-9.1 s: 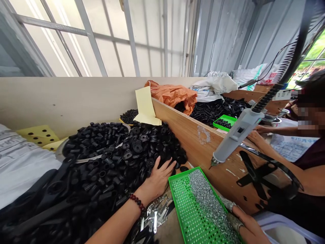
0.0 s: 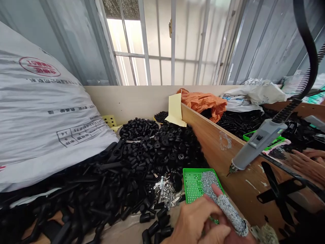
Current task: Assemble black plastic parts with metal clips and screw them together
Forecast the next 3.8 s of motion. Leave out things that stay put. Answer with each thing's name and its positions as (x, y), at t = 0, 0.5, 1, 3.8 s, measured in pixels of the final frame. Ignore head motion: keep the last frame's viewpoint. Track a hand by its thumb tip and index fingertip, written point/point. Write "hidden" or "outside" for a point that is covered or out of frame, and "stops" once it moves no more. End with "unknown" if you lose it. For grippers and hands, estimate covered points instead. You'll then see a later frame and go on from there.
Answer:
left hand: (224, 220)/(224, 222) (213, 202)/(218, 215) (214, 219)/(215, 224) (214, 211)/(219, 218)

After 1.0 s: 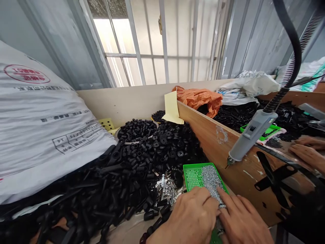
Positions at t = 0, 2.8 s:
left hand: (213, 210)/(214, 214) (213, 202)/(218, 209)
right hand: (226, 220)/(218, 212) (217, 208)/(213, 188)

